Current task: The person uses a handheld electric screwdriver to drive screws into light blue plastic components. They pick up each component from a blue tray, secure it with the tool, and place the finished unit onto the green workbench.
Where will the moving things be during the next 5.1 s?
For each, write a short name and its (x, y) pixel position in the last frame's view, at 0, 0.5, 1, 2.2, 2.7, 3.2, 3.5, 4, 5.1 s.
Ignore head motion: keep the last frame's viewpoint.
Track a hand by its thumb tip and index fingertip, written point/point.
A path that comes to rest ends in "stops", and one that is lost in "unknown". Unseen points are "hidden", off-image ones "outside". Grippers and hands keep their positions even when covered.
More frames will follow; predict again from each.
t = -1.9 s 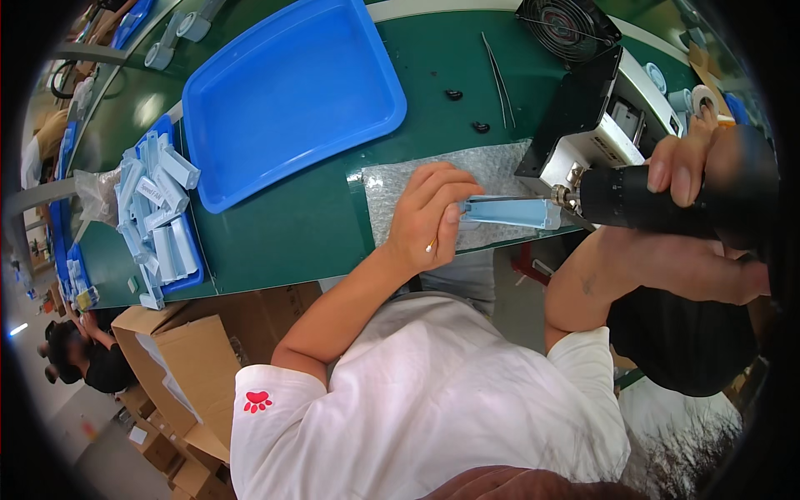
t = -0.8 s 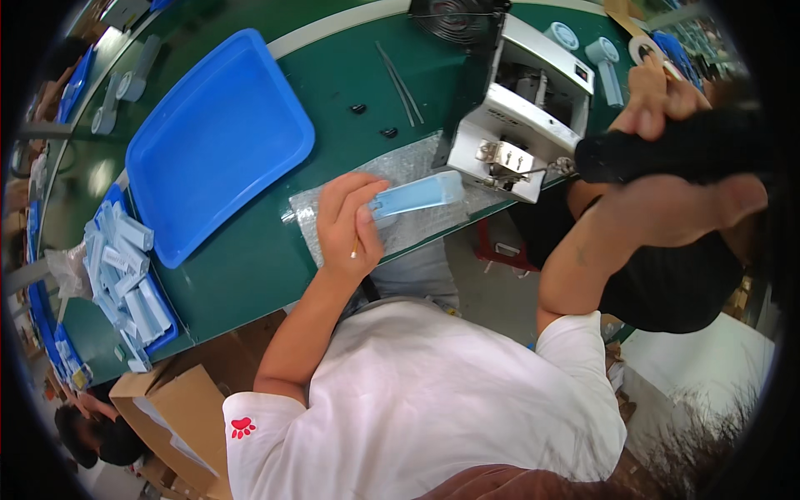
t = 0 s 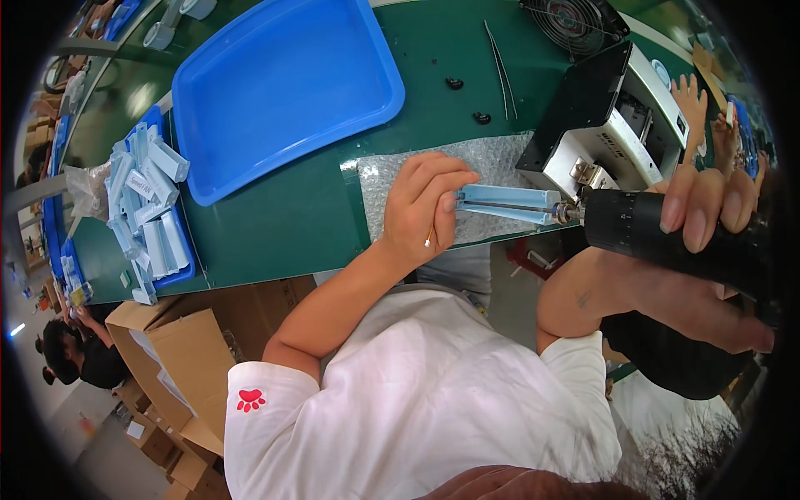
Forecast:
black electric screwdriver: (669, 230) (662, 239) (747, 258) (676, 211) (667, 231) (748, 320) (730, 239) (715, 248) (704, 255)
light blue handheld fan housing: (498, 203) (495, 204) (475, 167) (500, 194) (500, 201) outside outside outside hidden
light blue handheld fan housing: (198, 5) (198, 5) (198, 5) (198, 5) (198, 5) (198, 5) (198, 5) outside (504, 191)
left hand: (452, 187)/(470, 176) (446, 188)/(464, 177) (429, 171)/(447, 157) (452, 186)/(467, 171) (452, 192)/(468, 177) outside outside outside (458, 189)/(476, 177)

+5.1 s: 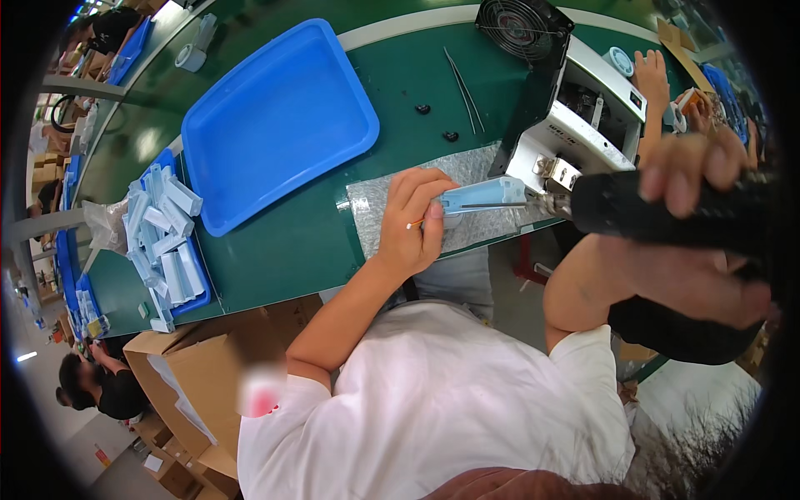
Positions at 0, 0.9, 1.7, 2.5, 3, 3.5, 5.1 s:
black electric screwdriver: (662, 209) (624, 204) (710, 176) (620, 202) (619, 230) (704, 225) (629, 202)
light blue handheld fan housing: (475, 196) (478, 210) (478, 198) (479, 210) (477, 217) (464, 193) (484, 212)

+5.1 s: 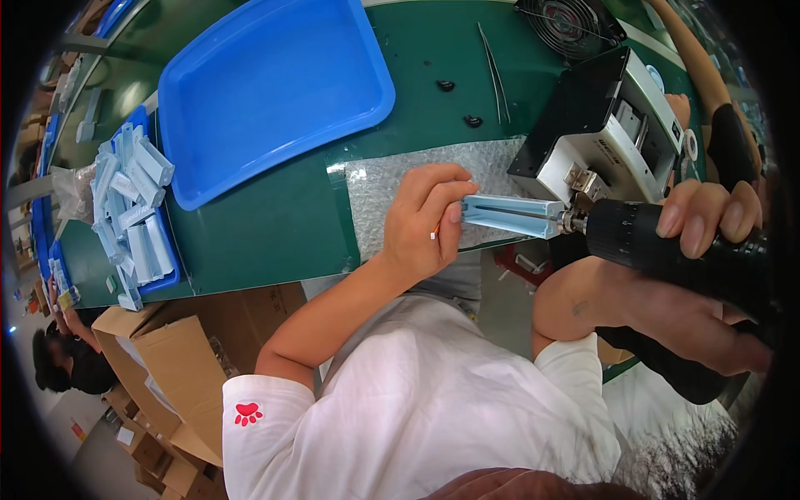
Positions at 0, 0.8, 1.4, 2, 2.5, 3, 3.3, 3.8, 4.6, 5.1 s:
black electric screwdriver: (669, 245) (740, 331) (699, 248) (712, 263) (741, 245) (677, 234) (656, 225) (653, 233) (703, 239) (727, 225)
light blue handheld fan housing: (502, 215) (424, 163) outside stops
light blue handheld fan housing: outside outside outside (340, 25) (499, 193) (477, 217) (476, 220) (480, 222) (489, 203) (507, 203)
left hand: (454, 198)/(471, 185) (411, 105)/(407, 120) outside (334, 39)/(338, 37) (444, 189)/(465, 165) (431, 209)/(448, 194) (429, 213)/(447, 196) (430, 213)/(447, 197) (426, 197)/(446, 183) (443, 194)/(461, 180)

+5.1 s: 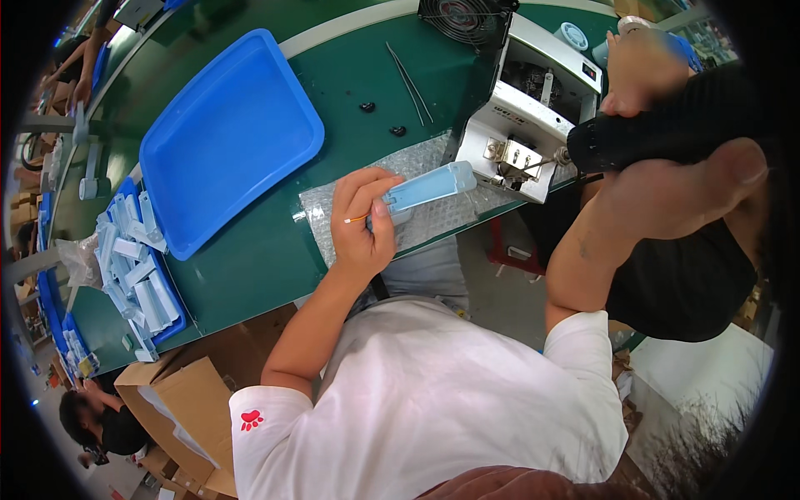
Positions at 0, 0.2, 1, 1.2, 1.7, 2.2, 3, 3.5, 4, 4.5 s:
black electric screwdriver: (656, 131) (650, 159) (580, 165) (649, 165) (744, 248) (674, 141) (685, 177) (683, 170) (693, 200) (687, 192)
light blue handheld fan housing: (422, 190) (422, 195) (422, 201) (419, 193) (404, 182) (410, 185) (404, 183) stops
left hand: (380, 200)/(394, 184) (382, 201)/(397, 186) (377, 201)/(395, 190) (377, 201)/(392, 189) (368, 193)/(383, 182) (370, 194)/(384, 182) (365, 196)/(379, 182) stops

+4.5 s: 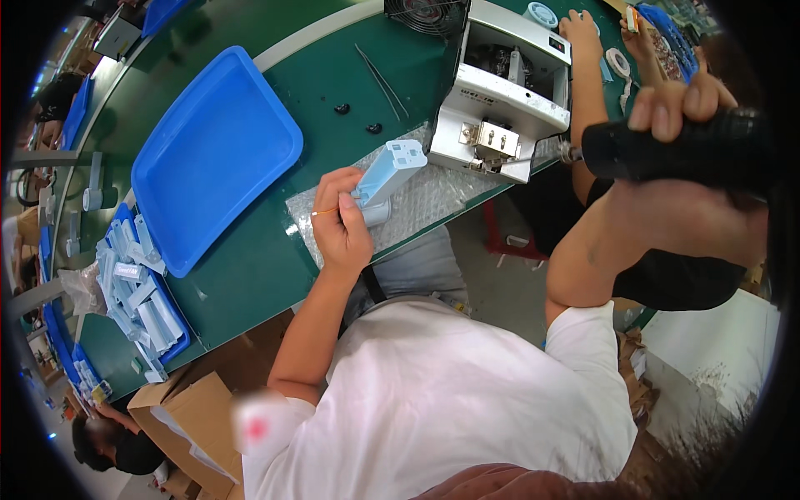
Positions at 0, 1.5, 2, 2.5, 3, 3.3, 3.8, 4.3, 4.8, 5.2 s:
black electric screwdriver: (669, 150) (508, 139) (547, 151) (551, 156) (652, 135) (634, 99) (608, 160) (560, 137) (553, 140) (603, 28)
light blue handheld fan housing: (384, 177) (414, 193) (416, 198) (417, 202) (394, 183) (393, 184) (411, 187) (418, 194) (422, 199) (408, 168)
left hand: (345, 195)/(364, 181) (360, 200)/(379, 187) (362, 201)/(380, 187) (362, 204)/(379, 189) (353, 196)/(369, 182) (350, 198)/(367, 181) (363, 199)/(378, 186) (364, 199)/(380, 186) (367, 203)/(385, 189) (358, 189)/(371, 176)

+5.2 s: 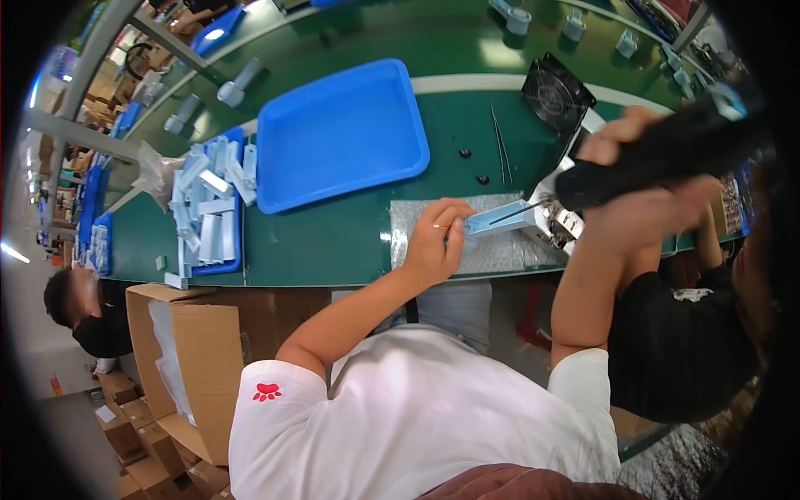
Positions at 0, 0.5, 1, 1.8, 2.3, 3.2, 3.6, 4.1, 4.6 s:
black electric screwdriver: (650, 156) (672, 178) (665, 172) (695, 182) (682, 198) (646, 218) (621, 216) (605, 211) (644, 222)
light blue handheld fan housing: (492, 221) (383, 26) (374, 21) stops
light blue handheld fan housing: (238, 85) (238, 85) (238, 85) (355, 83) (479, 197) (501, 230) (495, 227) (497, 233) (489, 231)
left hand: (451, 220)/(464, 215) (363, 24)/(361, 33) (289, 47)/(271, 43) (351, 106)/(341, 99) (453, 201)/(451, 203) (479, 234)/(472, 229) (466, 222)/(468, 220) stops
right hand: (727, 210)/(646, 98) (689, 183)/(678, 130) (704, 145)/(685, 127) (719, 180)/(710, 137) (755, 234)/(707, 143) (750, 297)/(686, 172) (715, 314)/(648, 179) (695, 309)/(633, 175) (675, 321)/(624, 184)

